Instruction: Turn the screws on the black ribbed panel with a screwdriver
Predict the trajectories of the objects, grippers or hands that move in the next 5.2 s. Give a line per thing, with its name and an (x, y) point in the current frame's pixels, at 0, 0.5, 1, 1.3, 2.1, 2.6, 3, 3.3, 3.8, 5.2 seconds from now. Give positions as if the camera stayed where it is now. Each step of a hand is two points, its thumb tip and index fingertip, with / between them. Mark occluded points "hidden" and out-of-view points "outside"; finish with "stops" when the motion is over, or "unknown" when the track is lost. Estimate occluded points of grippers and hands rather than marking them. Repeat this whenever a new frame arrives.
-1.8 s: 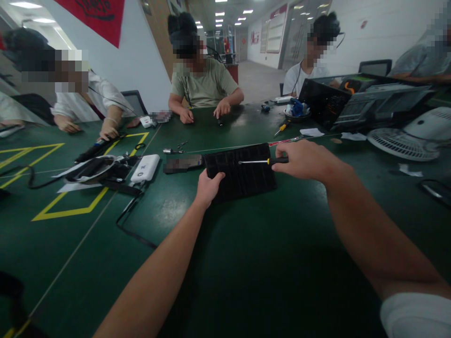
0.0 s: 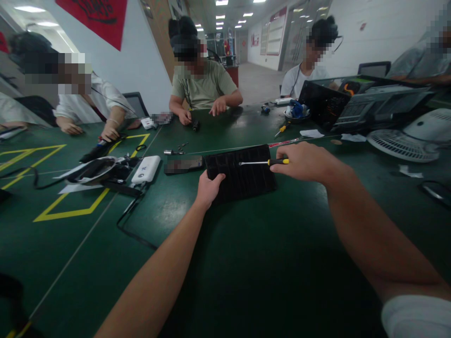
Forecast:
yellow and black screwdriver: (268, 162) (269, 162) (268, 162) (268, 162) (268, 162) (264, 171) (262, 175) (261, 178) (258, 185) (264, 179)
right hand: (272, 165)/(278, 164) (273, 165)/(278, 164) (273, 165)/(278, 164) (272, 164)/(278, 165) (272, 164)/(279, 163) (268, 176)/(269, 173) (267, 181)/(267, 179) (265, 184)/(265, 184) (261, 193)/(263, 191) (263, 195)/(252, 185)

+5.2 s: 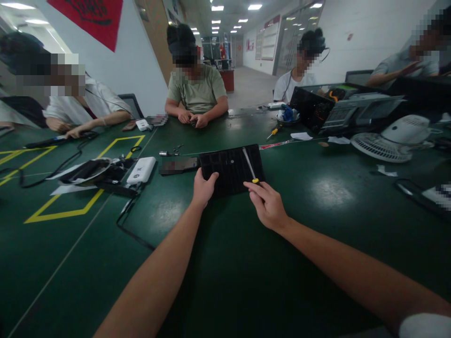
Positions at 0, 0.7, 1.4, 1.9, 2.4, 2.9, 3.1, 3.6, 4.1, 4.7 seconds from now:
yellow and black screwdriver: (254, 178) (265, 143) (257, 156) (256, 161) (255, 162) (261, 162) (263, 162) (266, 159) (261, 162) (259, 164)
right hand: (253, 193)/(243, 184) (252, 146)/(253, 140) (253, 163)/(250, 162) (253, 168)/(246, 166) (250, 168)/(244, 165) (258, 167)/(260, 164) (262, 166)/(264, 161) (270, 164)/(269, 157) (264, 167)/(265, 162) (264, 166)/(267, 164)

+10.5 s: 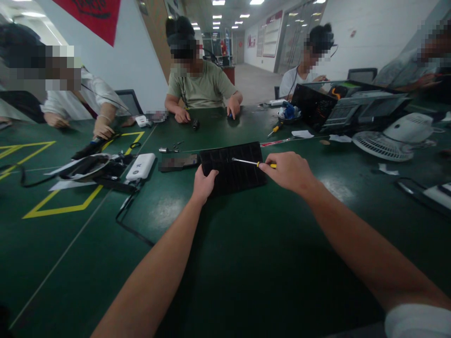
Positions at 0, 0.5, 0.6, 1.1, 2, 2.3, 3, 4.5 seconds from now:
yellow and black screwdriver: (257, 163) (257, 163) (258, 164) (259, 163) (257, 161) (257, 160) (263, 158) (260, 153)
right hand: (261, 163)/(265, 167) (262, 166)/(266, 165) (263, 168)/(266, 165) (263, 166)/(266, 166) (258, 157)/(264, 162) (258, 156)/(262, 158) (269, 161)/(270, 157) (270, 155)/(264, 150)

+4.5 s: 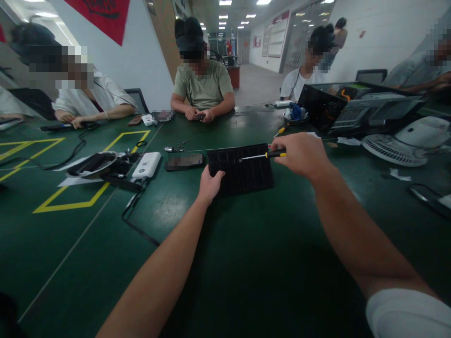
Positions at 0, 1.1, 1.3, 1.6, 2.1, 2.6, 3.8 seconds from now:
right hand: (277, 157)/(271, 152) (271, 160)/(273, 157) (270, 160)/(274, 156) (270, 158)/(274, 157) (267, 160)/(274, 159) (268, 157)/(275, 158) (271, 157)/(272, 163)

